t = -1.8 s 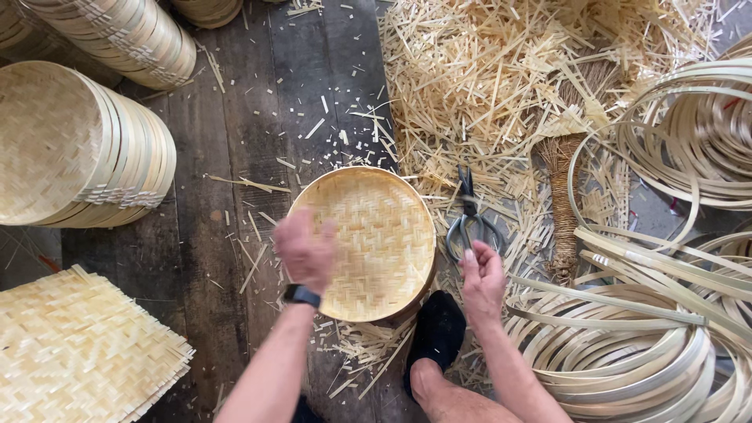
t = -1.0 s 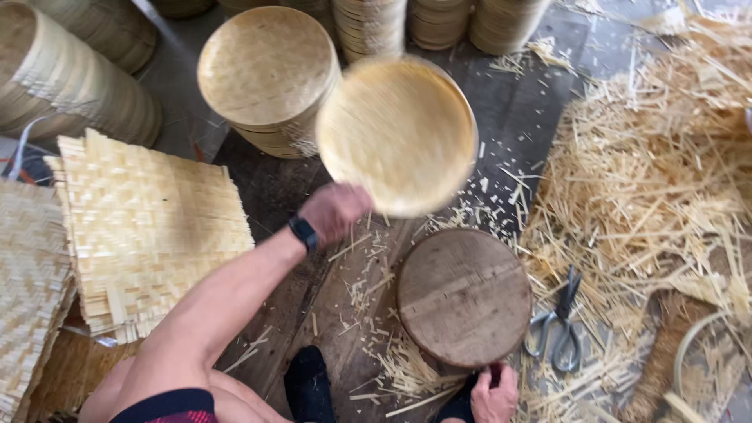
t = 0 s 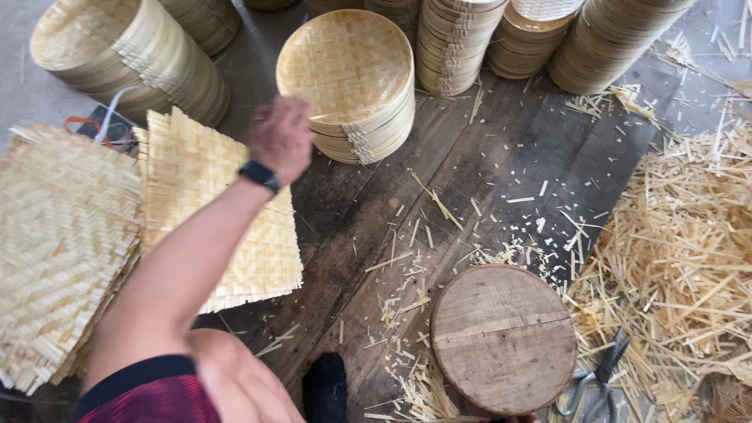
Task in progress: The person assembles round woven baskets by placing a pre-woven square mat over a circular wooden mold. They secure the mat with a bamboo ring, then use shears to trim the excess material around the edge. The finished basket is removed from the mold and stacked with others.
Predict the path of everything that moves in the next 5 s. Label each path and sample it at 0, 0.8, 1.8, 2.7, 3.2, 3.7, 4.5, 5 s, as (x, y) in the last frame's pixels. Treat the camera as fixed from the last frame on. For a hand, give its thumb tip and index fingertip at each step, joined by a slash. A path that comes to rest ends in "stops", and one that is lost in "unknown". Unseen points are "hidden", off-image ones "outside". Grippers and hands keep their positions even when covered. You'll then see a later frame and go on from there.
square woven bamboo mat: (221, 211) (230, 218) (476, 326) (500, 339) (474, 320) (462, 315) (461, 307) (472, 310)
left hand: (307, 131)/(304, 103) (195, 183)/(182, 177) (433, 294)/(427, 284) (454, 333)/(446, 334) (423, 290)/(410, 287) (421, 288)/(413, 276) (419, 281)/(404, 266) (448, 281)/(436, 234)
right hand: (507, 400)/(516, 401) (515, 406)/(524, 406) (540, 372)/(550, 370) (454, 357)/(480, 325) (455, 359)/(482, 327) (580, 405)/(609, 395) outside outside

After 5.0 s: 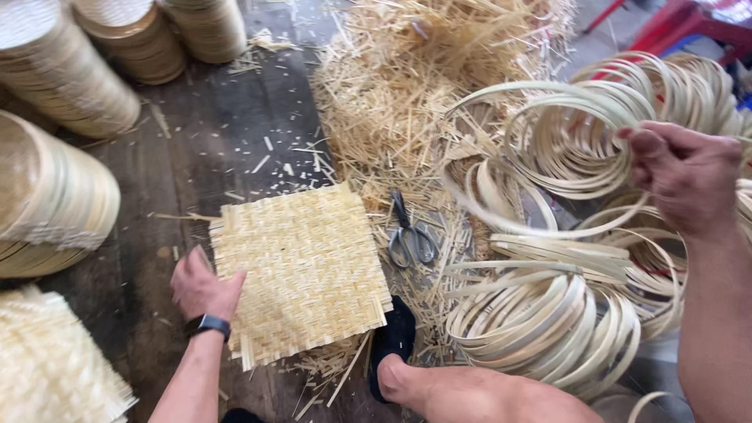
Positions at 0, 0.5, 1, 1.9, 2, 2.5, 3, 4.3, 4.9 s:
thin bamboo ring: (546, 160) (326, 215) (297, 265) (286, 258) (283, 256) (294, 274) stops
left hand: (243, 272)/(196, 250) (196, 198)/(224, 213) (189, 231)/(201, 254) (181, 272)/(195, 286) (183, 275)/(198, 280) (227, 294)/(218, 290) (229, 298)/(220, 295) (239, 261)/(223, 249) (267, 217)/(270, 218)
right hand: (635, 132)/(624, 139) (414, 128)/(388, 156) (380, 187)/(361, 179) (369, 205)/(365, 231) (367, 215)/(353, 227) (354, 252)/(356, 241) (353, 251)/(357, 244) (280, 357)/(269, 300) (275, 248)/(278, 227)

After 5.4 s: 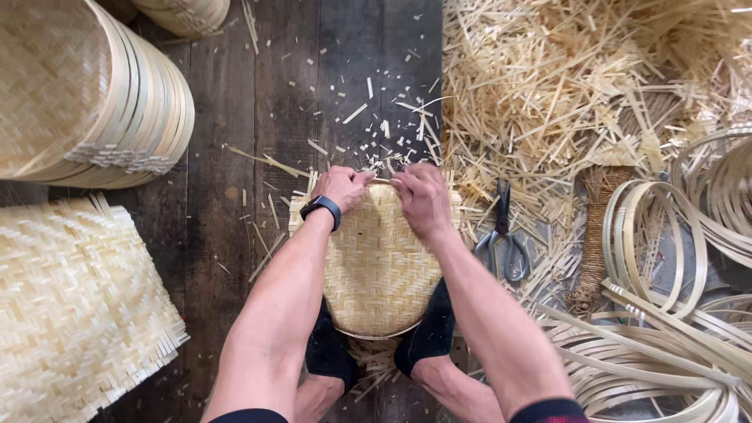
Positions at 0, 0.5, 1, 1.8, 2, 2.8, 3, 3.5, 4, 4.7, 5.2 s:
square woven bamboo mat: (376, 253) (376, 259) (378, 262) (374, 269) (376, 271) (377, 268) (378, 267) (376, 262) (370, 245) (372, 229) (388, 243)
thin bamboo ring: (378, 258) (378, 262) (380, 265) (376, 271) (379, 272) (378, 269) (379, 268) (375, 264) (370, 249) (372, 234) (388, 248)
left hand: (373, 173)/(359, 190) (372, 177)/(358, 189) (373, 178)/(358, 189) (295, 237)/(301, 246) (298, 237)/(300, 245) (294, 247)/(302, 268) (295, 248)/(303, 269) (290, 260)/(298, 272) (288, 246)/(294, 257) (293, 233)/(285, 232) (259, 240)/(284, 241)
right hand: (405, 176)/(403, 182) (431, 194)/(434, 210) (434, 197)/(435, 212) (300, 223)/(324, 206) (305, 221)/(335, 206) (284, 242)/(322, 228) (287, 240)/(331, 227) (280, 256)/(317, 234) (290, 231)/(296, 197) (452, 260)/(464, 255) (511, 235)/(483, 226)

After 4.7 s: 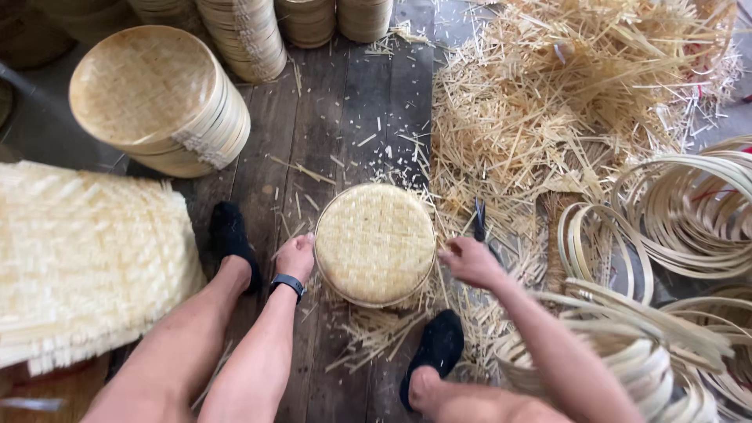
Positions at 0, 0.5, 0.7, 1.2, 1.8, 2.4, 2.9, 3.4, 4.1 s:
round wooden mold: hidden (385, 219) (382, 257) (390, 271) (396, 280) (383, 275) (384, 275) (385, 276) (384, 281)
square woven bamboo mat: (375, 243) (388, 240) (383, 259) (391, 272) (397, 280) (385, 276) stops
thin bamboo ring: (375, 246) (388, 242) (382, 259) (390, 273) (396, 282) (383, 276) (384, 276) (385, 277) (384, 282)
metal shears with loop handles: (481, 229) (481, 229) (481, 229) (481, 229) (492, 253) (481, 284) (461, 268) (465, 264) (458, 264)
left hand: (312, 237)/(304, 240) (290, 230)/(306, 238) (312, 245)/(326, 248) (380, 280)/(339, 256) (405, 277)/(369, 249) (417, 294)/(414, 254) (413, 297)/(415, 256) (400, 307)/(423, 276) (423, 305)/(399, 268)
right hand: (438, 256)/(448, 257) (480, 230)/(461, 229) (451, 246)/(446, 243) (401, 259)/(409, 222) (491, 269)/(504, 262) (468, 299)/(483, 298) (463, 278)/(474, 280) (461, 272)/(476, 264) (461, 272)/(470, 274)

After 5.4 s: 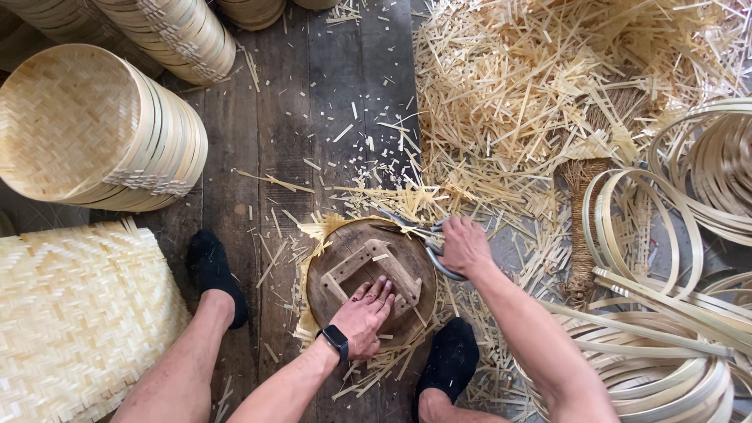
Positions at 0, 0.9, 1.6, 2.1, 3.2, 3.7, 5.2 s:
metal shears with loop handles: (430, 239) (435, 248) (446, 255) (444, 254) (450, 257) (448, 258) (502, 222)
left hand: (371, 339)/(388, 292) (403, 313)/(383, 262) (375, 333)/(395, 284) (363, 335)/(385, 290) (382, 342)/(384, 289) (362, 345)/(384, 301) (383, 235)/(380, 229)
right hand: (437, 247)/(449, 225) (433, 253)/(449, 235) (452, 256)/(465, 257) (457, 257)/(466, 261) (457, 262)/(473, 255) (449, 270)/(468, 247) (416, 264)/(422, 263)

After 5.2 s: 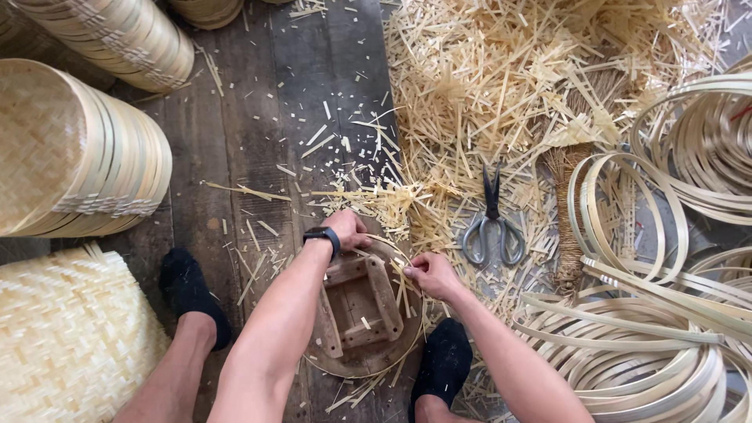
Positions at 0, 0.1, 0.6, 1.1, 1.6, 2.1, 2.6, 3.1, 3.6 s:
round wooden mold: (358, 305) (361, 306) (362, 306) (355, 304) (354, 306) (360, 276) stops
thin bamboo ring: (358, 305) (361, 306) (362, 306) (355, 304) (354, 306) (360, 276) stops
left hand: (368, 243)/(365, 237) (368, 244)/(363, 235) (370, 241)/(366, 235) (298, 275)/(292, 281) (288, 313)/(292, 339) (344, 338)/(340, 343) (323, 322)/(311, 314) (350, 206)/(341, 209) (294, 266)/(290, 288)
right hand: (404, 271)/(411, 268) (405, 272)/(413, 271) (407, 270)/(417, 271) (437, 267)/(455, 257) (412, 309)/(421, 293) (420, 301)/(421, 299) (425, 294)/(428, 292) (426, 290)/(429, 288) (390, 295)/(396, 281)

